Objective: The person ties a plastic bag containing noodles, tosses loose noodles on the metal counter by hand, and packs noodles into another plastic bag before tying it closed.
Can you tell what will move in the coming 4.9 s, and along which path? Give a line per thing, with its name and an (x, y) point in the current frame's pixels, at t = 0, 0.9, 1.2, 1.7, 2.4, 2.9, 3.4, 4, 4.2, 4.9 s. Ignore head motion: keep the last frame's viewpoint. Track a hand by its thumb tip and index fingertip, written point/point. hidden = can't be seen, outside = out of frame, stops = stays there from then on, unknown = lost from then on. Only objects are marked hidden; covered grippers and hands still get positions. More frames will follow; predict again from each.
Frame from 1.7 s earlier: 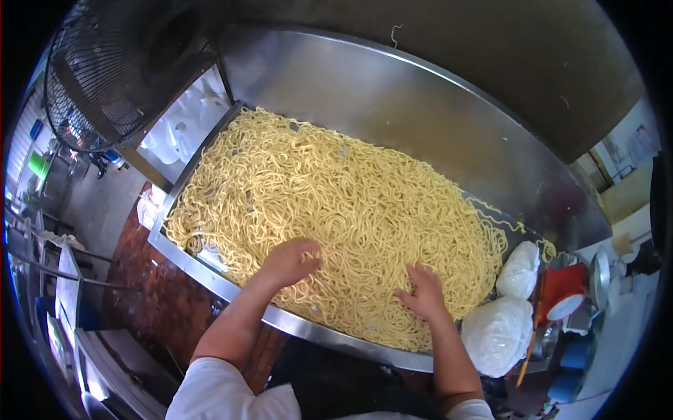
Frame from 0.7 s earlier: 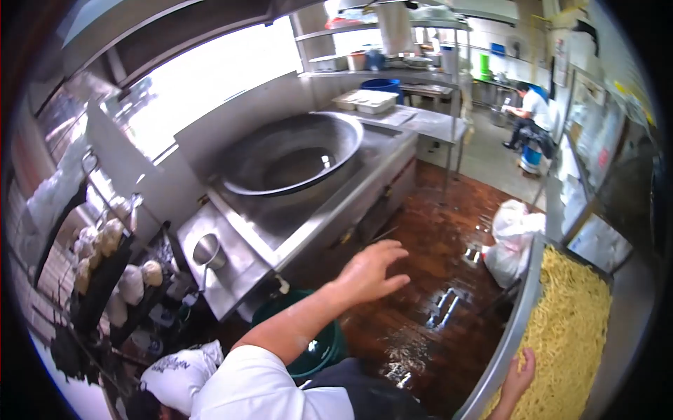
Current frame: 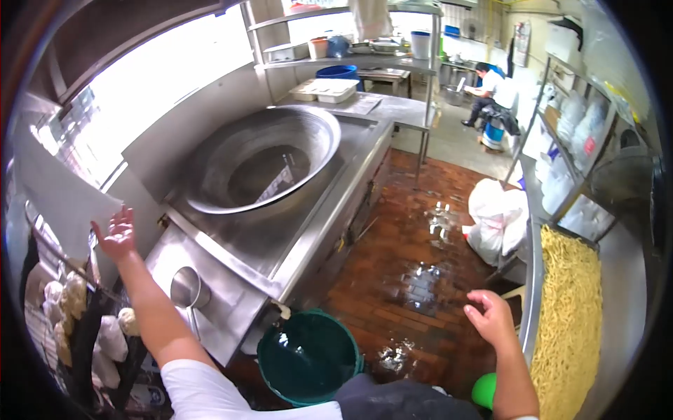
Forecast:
white plastic bag: hidden hidden hidden hidden (483, 337) (539, 323) (555, 339) (572, 324) (568, 334) (563, 333)
left hand: (92, 217)/(116, 212) (89, 226)/(80, 212) (82, 240)/(93, 230) (110, 264)/(124, 239) (465, 344)/(470, 325) (510, 297)/(511, 299) (548, 297)/(548, 326) (575, 259)/(579, 300) (574, 290)/(569, 311) (596, 300)/(593, 334)
right hand: (467, 307)/(472, 298) (73, 235)/(72, 226) (248, 272)/(247, 256) (424, 380)/(424, 369) (504, 317)/(496, 309) (576, 330)/(570, 324) (591, 328)/(586, 321) (609, 347)/(607, 343) (610, 354)/(609, 350) (583, 318)/(595, 319)

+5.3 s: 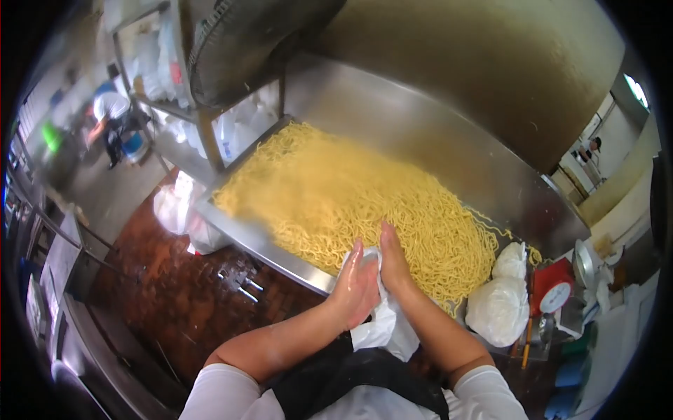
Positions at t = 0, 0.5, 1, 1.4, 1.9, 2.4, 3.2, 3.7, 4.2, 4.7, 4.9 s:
white plastic bag: (383, 315) (380, 319) (373, 317) (387, 307) (374, 285) (381, 289) (400, 256) (389, 254) (372, 248) (384, 260) (381, 248)
left hand: (354, 240)/(393, 247) (333, 246)/(363, 249) (343, 242)/(372, 246) (355, 249)/(387, 262) (322, 262)/(333, 263) (368, 227)/(372, 225) (359, 205)/(365, 208) (339, 215)/(345, 221) (320, 205)/(327, 208) (344, 217)/(353, 221) (338, 206)/(348, 210)
right hand: (372, 243)/(377, 224) (346, 258)/(349, 238) (346, 260)/(355, 234) (362, 272)/(364, 254) (431, 257)/(421, 266) (429, 247)/(440, 225) (458, 245)/(462, 243) (432, 253)/(428, 248) (410, 286)/(406, 283) (402, 291)/(412, 278) (429, 273)/(431, 261)

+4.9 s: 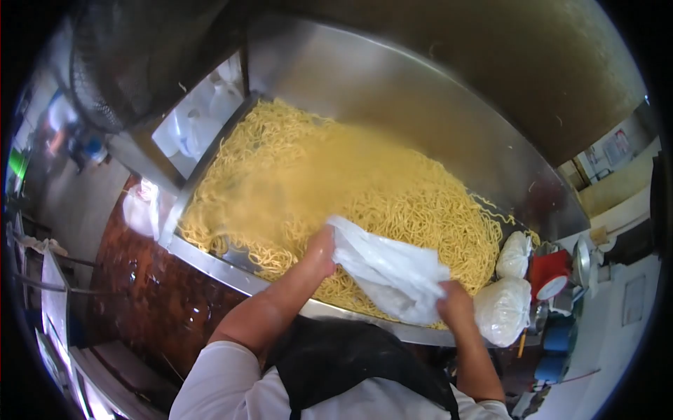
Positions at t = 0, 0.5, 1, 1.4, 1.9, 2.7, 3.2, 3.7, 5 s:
white plastic bag: (389, 272) (454, 261) (419, 246) (428, 297) (427, 288) (416, 263) (394, 290) (376, 292) (383, 289)
pile of yellow noodles: (342, 202) (342, 202) (342, 202) (342, 202) (327, 200) (339, 172) (323, 195) (318, 195) (322, 190)
left hand: (332, 221)/(344, 223) (364, 256)/(378, 255) (349, 246)/(374, 251) (373, 263)/(387, 270) (358, 275)/(375, 281) (345, 217)/(361, 221) (359, 234)/(363, 240) (342, 263)/(346, 259) (327, 247)/(337, 255)
right hand: (442, 299)/(444, 284) (496, 197)/(490, 190) (418, 128)/(413, 124) (386, 183)/(399, 154) (332, 238)/(345, 203) (390, 98)/(396, 90) (376, 240)/(376, 241) (311, 213)/(310, 212) (340, 189)/(344, 164)

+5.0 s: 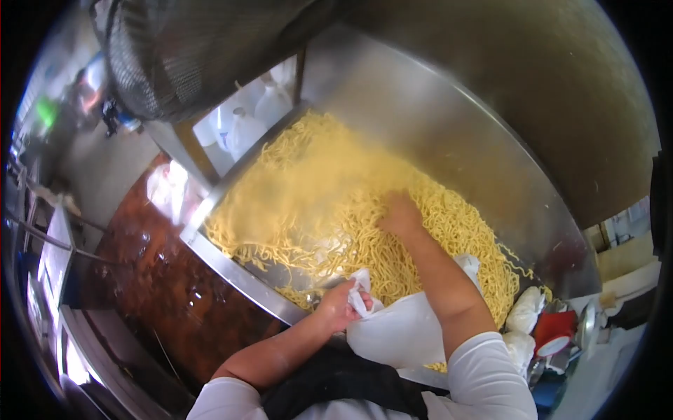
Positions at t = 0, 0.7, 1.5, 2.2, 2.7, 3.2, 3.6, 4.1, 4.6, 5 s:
white plastic bag: (402, 329) (409, 327) (380, 322) (385, 329) (402, 325) (393, 347) (397, 340) (371, 337) (363, 334) (359, 331)
pile of yellow noodles: (357, 215) (385, 221) (373, 218) (360, 209) (402, 223) (417, 246) (401, 244) (367, 224) (368, 217) (362, 219)
left hand: (356, 278)/(364, 287) (359, 254)/(363, 258) (352, 276)/(356, 270) (353, 276)/(356, 267) (348, 266)/(351, 267) (385, 266)/(385, 266) (353, 295)/(356, 284) (349, 297)/(351, 288) stops
right hand: (378, 220)/(386, 196) (399, 261)/(400, 248) (353, 192)/(352, 156) (328, 161)/(330, 154) (434, 185)/(421, 171) (379, 335)/(370, 332) (372, 249)/(359, 218) (294, 223)/(285, 215) (277, 172)/(272, 166) (289, 162)/(288, 153)

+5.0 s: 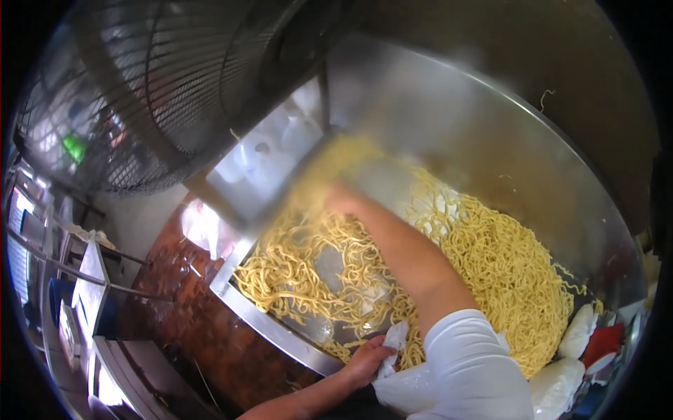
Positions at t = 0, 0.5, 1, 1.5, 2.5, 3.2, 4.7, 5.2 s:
white plastic bag: (405, 385) (395, 380) (429, 386) (443, 389) outside (484, 390) (437, 390) (465, 400)
pile of yellow noodles: (410, 257) (398, 255) (402, 265) (434, 284) (541, 332) (530, 328) (494, 315) (490, 308)
left hand: (394, 348)/(399, 341) (391, 349)/(397, 341) (385, 339)/(390, 337) (385, 309)/(391, 315) (552, 331)/(548, 310) (517, 363)/(524, 335) (398, 396)/(396, 380) (443, 396)/(442, 374)
right hand: (324, 200)/(321, 188) (319, 187)/(316, 170) (386, 198)/(385, 183) (432, 311)/(431, 292) (456, 389)/(450, 374) (523, 356)/(527, 334) (463, 317)/(458, 294) (475, 355)/(468, 339)

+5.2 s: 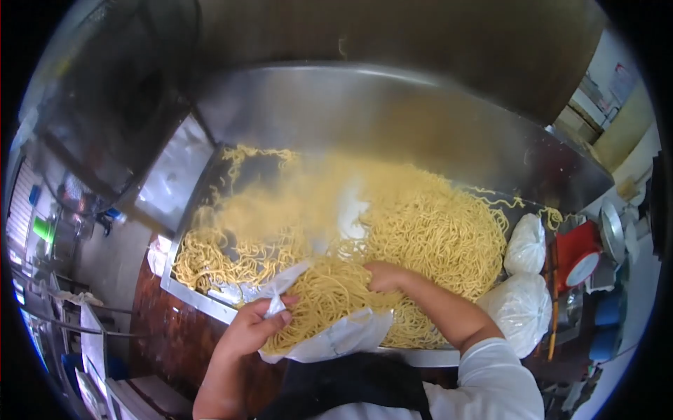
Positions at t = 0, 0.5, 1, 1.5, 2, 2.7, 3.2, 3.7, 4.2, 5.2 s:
white plastic bag: (328, 323) (302, 319) (303, 294) (316, 316) (301, 318) (308, 319) (295, 319) (300, 323) (303, 322) (308, 335)
pile of yellow noodles: (368, 241) (381, 249) (396, 248) (380, 256) (361, 251) (360, 250) (349, 251) (356, 257) (357, 260) (342, 259)
left hand: (288, 313)/(291, 296) (309, 284)/(322, 249) (364, 275)/(363, 257) (271, 314)/(264, 297) (249, 307)/(251, 295) (263, 296)/(263, 283) (242, 282)/(244, 255) (234, 274)/(229, 242) (212, 270)/(220, 249) (283, 288)/(278, 250)
right hand: (366, 289)/(360, 277) (267, 307)/(258, 299) (303, 326)/(294, 313) (421, 241)/(420, 234) (475, 207)/(481, 198) (369, 223)/(369, 211) (292, 266)/(291, 246) (284, 229)/(289, 232) (360, 286)/(355, 276) (357, 251)/(355, 248)

